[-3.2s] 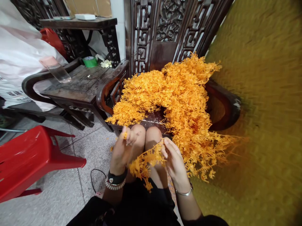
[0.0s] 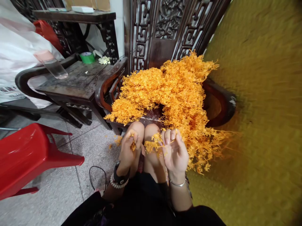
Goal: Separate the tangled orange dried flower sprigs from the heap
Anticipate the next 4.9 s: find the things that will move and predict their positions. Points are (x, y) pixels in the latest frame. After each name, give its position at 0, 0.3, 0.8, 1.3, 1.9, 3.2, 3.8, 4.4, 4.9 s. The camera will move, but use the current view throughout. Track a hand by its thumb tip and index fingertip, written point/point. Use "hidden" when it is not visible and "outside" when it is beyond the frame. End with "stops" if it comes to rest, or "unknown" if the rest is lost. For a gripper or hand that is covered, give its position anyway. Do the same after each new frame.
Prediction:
orange dried flower sprig: (155, 144) (150, 150) (150, 138) (154, 144) (160, 144) (151, 136) stops
left hand: (134, 133)/(136, 142) (156, 151)/(152, 153) (150, 141)/(143, 150) (151, 141)/(152, 156) (143, 133)/(140, 150) (154, 141)/(152, 152) (146, 134)/(144, 147) (146, 138)/(148, 149) (151, 143)/(152, 150)
right hand: (176, 132)/(173, 140) (162, 133)/(160, 140) (145, 148)/(151, 158) (159, 154)/(163, 166) (168, 157)/(168, 165) (156, 139)/(158, 155) (164, 141)/(164, 152) (161, 135)/(157, 139) (156, 137)/(154, 146)

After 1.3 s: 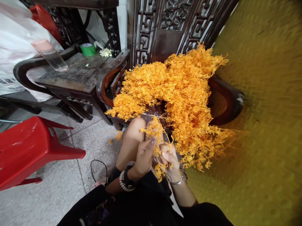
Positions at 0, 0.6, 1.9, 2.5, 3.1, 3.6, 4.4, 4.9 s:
orange dried flower sprig: (157, 141) (163, 141) (153, 133) (155, 130) (156, 131) (155, 131) (152, 134) (154, 145)
left hand: (154, 138)/(154, 153) (146, 129)/(142, 147) (157, 138)/(155, 149) (149, 131)/(146, 144) (148, 134)/(150, 146) (154, 140)/(155, 147) (138, 129)/(142, 135) (157, 140)/(155, 143)
right hand: (162, 151)/(165, 163) (172, 154)/(171, 162) (159, 136)/(161, 152) (168, 138)/(167, 149) (164, 133)/(160, 136) (160, 134)/(157, 143) (183, 151)/(183, 161) (153, 174)/(167, 173)

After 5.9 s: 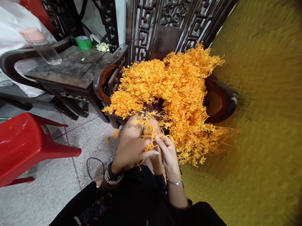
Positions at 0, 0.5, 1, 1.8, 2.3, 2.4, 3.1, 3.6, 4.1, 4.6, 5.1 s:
orange dried flower sprig: (150, 131) (152, 133) (153, 142) (150, 141) (151, 156) (147, 159) (151, 145) (153, 165) (152, 166) (156, 155) (152, 153)
small bunch of orange florets: hidden hidden hidden hidden hidden hidden (117, 134) (143, 144) (139, 142) (134, 139) (145, 142)
right hand: (155, 136)/(153, 136) (158, 137)/(157, 136) (155, 142)/(151, 141) (157, 135)/(155, 137) (165, 133)/(164, 141) (169, 132)/(168, 141) (169, 135)/(163, 140) (149, 149)/(157, 155) (148, 146)/(153, 160) (164, 132)/(163, 144) (158, 133)/(159, 142)

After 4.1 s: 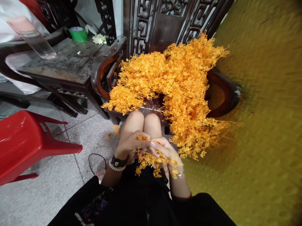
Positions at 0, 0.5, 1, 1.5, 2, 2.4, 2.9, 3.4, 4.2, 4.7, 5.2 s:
orange dried flower sprig: (155, 161) (158, 151) (154, 148) (155, 148) (151, 148) (153, 157) (152, 159) (153, 155) (151, 147) (151, 165) (152, 150)
small bunch of orange florets: (141, 138) (135, 135) (147, 138) hidden hidden hidden hidden (146, 139) (143, 138) (139, 144) hidden
left hand: (153, 143)/(147, 149) (142, 125)/(139, 135) (159, 135)/(154, 144) (155, 135)/(153, 141) (157, 137)/(156, 140) (154, 137)/(150, 145) (145, 129)/(147, 137) (156, 138)/(153, 146) (149, 133)/(147, 142) (150, 134)/(140, 145) (150, 129)/(148, 140)
right hand: (150, 141)/(155, 155) (166, 127)/(165, 139) (160, 128)/(161, 137) (160, 131)/(163, 142) (156, 138)/(153, 144) (159, 147)/(162, 154) (169, 142)/(169, 147) (155, 140)/(160, 148) (148, 140)/(150, 146) (160, 141)/(162, 150) (159, 130)/(159, 138)

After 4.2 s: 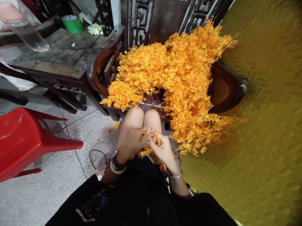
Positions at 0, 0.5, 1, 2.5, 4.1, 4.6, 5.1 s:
orange dried flower sprig: (151, 144) (151, 162) (152, 147) (152, 152) (149, 144) (151, 128) (153, 123)
small bunch of orange florets: (143, 135) (138, 142) hidden hidden (118, 111) (119, 84) hidden
left hand: (149, 129)/(147, 138) (150, 131)/(140, 142) (150, 126)/(148, 137) (155, 134)/(152, 144) (116, 105)/(122, 110) (121, 83)/(118, 78) (128, 84)/(110, 73)
right hand: (148, 137)/(150, 143) (160, 138)/(162, 148) (160, 126)/(159, 135) (158, 128)/(156, 129) (169, 122)/(167, 130) (173, 120)/(170, 122) (173, 126)/(172, 125)

